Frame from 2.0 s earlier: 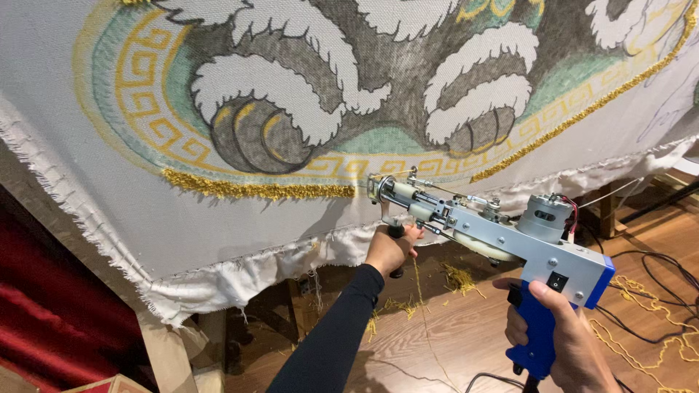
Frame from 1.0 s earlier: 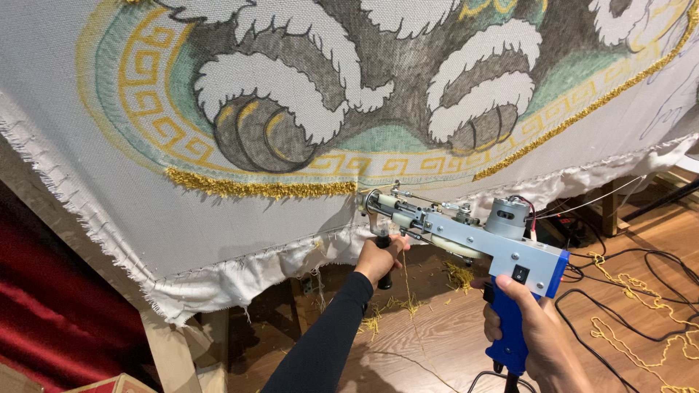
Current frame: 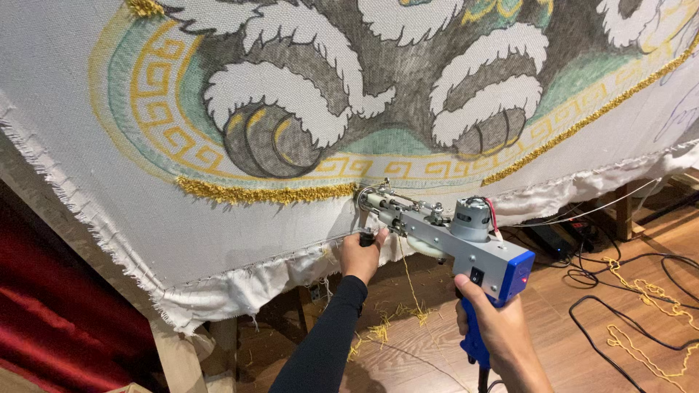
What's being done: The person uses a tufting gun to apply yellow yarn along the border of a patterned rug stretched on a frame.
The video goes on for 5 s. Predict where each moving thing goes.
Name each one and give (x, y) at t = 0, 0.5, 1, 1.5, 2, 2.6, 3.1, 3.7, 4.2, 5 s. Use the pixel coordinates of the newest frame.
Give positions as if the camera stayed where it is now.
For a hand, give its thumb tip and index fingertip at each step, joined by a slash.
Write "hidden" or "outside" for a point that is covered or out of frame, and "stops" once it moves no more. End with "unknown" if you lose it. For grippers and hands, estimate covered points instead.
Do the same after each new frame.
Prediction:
blue and silver tufting gun: (450, 240) (451, 235) (483, 243) (518, 247) (491, 249) (487, 247) (458, 239) (449, 238) (488, 242) (498, 249)
left hand: (385, 232)/(377, 251) (384, 223)/(372, 243) (412, 238)/(409, 236) (428, 238)/(429, 233) (421, 249)/(424, 254) (419, 247)/(419, 253) (397, 239)/(395, 246) (382, 227)/(369, 240) (416, 241)/(408, 239) (420, 245)/(426, 251)
right hand: (460, 278)/(463, 287) (461, 270)/(456, 285) (505, 286)/(493, 294) (542, 292)/(509, 293) (516, 288)/(491, 295) (510, 284)/(490, 295) (471, 277)/(469, 289) (459, 274)/(455, 287) (508, 282)/(493, 292) (524, 287)/(495, 294)

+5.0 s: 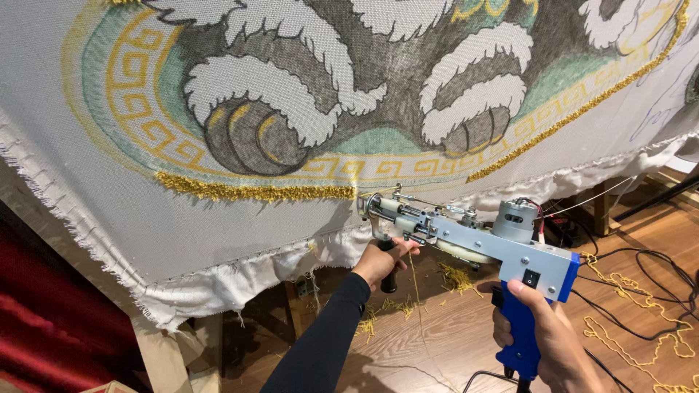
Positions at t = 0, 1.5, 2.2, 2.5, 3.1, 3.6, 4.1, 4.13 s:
blue and silver tufting gun: (487, 245) (441, 234) (462, 235) (499, 242) (492, 245) (487, 241) (477, 236) (476, 236)
left hand: (409, 242)/(415, 247) (376, 227)/(364, 245) (390, 231)/(385, 223) (419, 234)/(423, 242) (412, 240)/(419, 246) (406, 246)/(411, 249) (405, 239)/(403, 246) (404, 238)/(401, 246)
right hand: (513, 283)/(484, 290) (450, 271)/(454, 283) (479, 274)/(471, 285) (521, 284)/(496, 289) (518, 284)/(489, 291) (509, 279)/(482, 288) (497, 271)/(475, 283) (496, 270)/(474, 282)

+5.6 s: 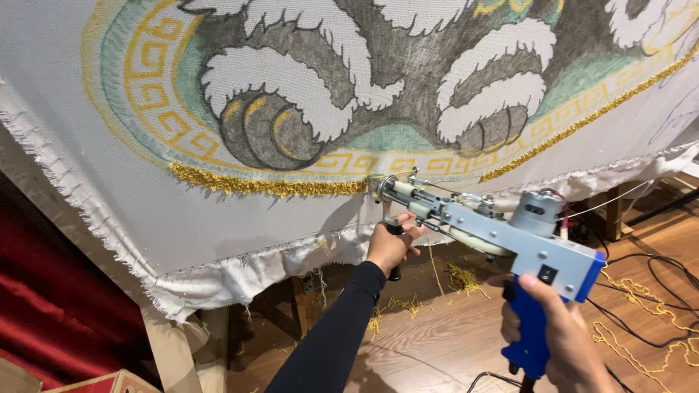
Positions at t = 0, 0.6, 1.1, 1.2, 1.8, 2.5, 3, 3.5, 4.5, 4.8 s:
blue and silver tufting gun: (502, 237) (538, 247) (498, 244) (497, 244) (483, 239) (459, 236) (502, 246) (510, 248) (478, 237) (467, 233)
left hand: (422, 229)/(415, 218) (442, 234)/(438, 227) (427, 247)/(423, 251) (425, 247)/(423, 249) (415, 239)/(410, 245) (388, 228)/(370, 241) (424, 241)/(416, 242) (430, 245)/(433, 251) (410, 234)/(413, 242) (402, 231)/(393, 243)
right hand: (525, 279)/(496, 284) (564, 294)/(526, 296) (523, 286)/(495, 293) (521, 284)/(494, 292) (502, 275)/(484, 290) (471, 272)/(461, 289) (529, 286)/(501, 295) (536, 289)/(508, 298) (494, 275)/(479, 288) (479, 272)/(472, 286)

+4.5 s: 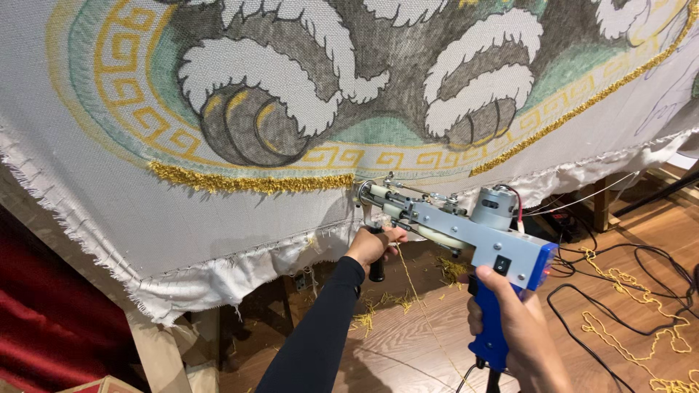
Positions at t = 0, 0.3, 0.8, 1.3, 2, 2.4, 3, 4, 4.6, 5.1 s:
blue and silver tufting gun: (467, 231) (456, 228) (451, 226) (453, 223) (516, 239) (495, 241) (489, 240) (486, 234) (460, 228) (455, 225)
left hand: (400, 230)/(403, 238) (392, 227)/(384, 240) (372, 225)/(360, 235) (379, 217)/(367, 231) (425, 233)/(426, 231) (414, 239)/(421, 241) (412, 237)/(413, 241) (408, 232)/(409, 244) (377, 233)/(367, 235) (372, 221)/(362, 232)
right hand: (482, 269)/(468, 283) (467, 267)/(461, 280) (461, 262)/(452, 280) (463, 260)/(457, 277) (540, 281)/(504, 289) (519, 280)/(489, 292) (513, 278)/(487, 291) (507, 270)/(480, 283) (472, 263)/(471, 275) (467, 260)/(458, 277)

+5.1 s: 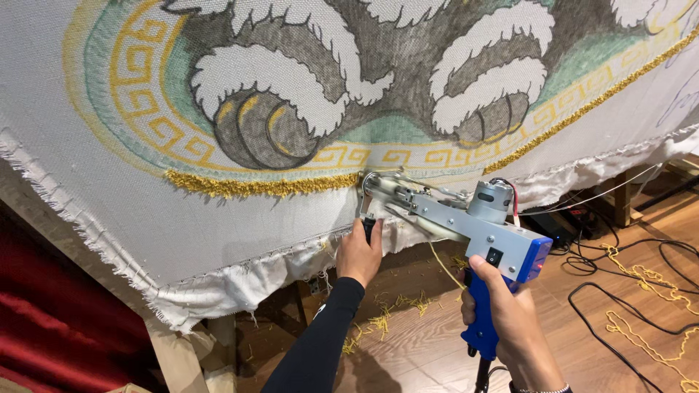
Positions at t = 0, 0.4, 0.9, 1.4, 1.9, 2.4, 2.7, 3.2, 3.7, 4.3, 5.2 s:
blue and silver tufting gun: (462, 225) (467, 226) (520, 239) (505, 241) (497, 239) (467, 232) (459, 235) (457, 226) (472, 229) (522, 238) (495, 234)
left hand: (377, 222)/(368, 233) (389, 222)/(380, 228) (433, 231)/(437, 243) (424, 238)/(430, 244) (418, 241)/(423, 247) (401, 230)/(400, 237) (384, 233)/(368, 234) (377, 225)/(363, 226) (397, 224)/(391, 225) (427, 235)/(433, 237) (414, 239)/(419, 242)
right hand: (474, 259)/(466, 278) (479, 266)/(471, 280) (546, 285)/(514, 289) (532, 282)/(500, 292) (523, 277)/(492, 290) (482, 271)/(473, 283) (473, 271)/(471, 282) (470, 261)/(463, 276) (490, 271)/(486, 284) (549, 281)/(510, 288) (519, 271)/(489, 283)

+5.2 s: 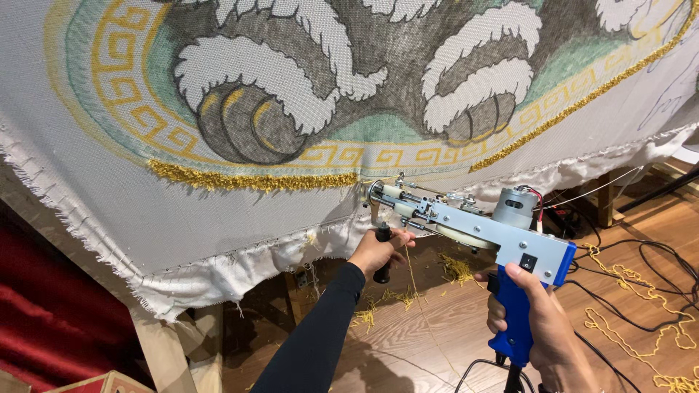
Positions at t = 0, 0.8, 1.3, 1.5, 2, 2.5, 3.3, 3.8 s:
blue and silver tufting gun: (487, 230) (454, 227) (450, 222) (455, 222) (504, 234) (503, 240) (476, 228) (455, 223)
left hand: (407, 235)/(412, 238) (373, 227)/(366, 231) (370, 219)/(360, 224) (372, 218)/(365, 227) (418, 231)/(424, 235) (417, 240)/(425, 243) (403, 231)/(407, 231) (382, 220)/(373, 238)
right hand: (510, 266)/(480, 279) (466, 262)/(466, 272) (463, 257)/(457, 273) (468, 257)/(460, 272) (529, 276)/(496, 283) (531, 280)/(498, 291) (497, 264)/(480, 281) (468, 258)/(466, 271)

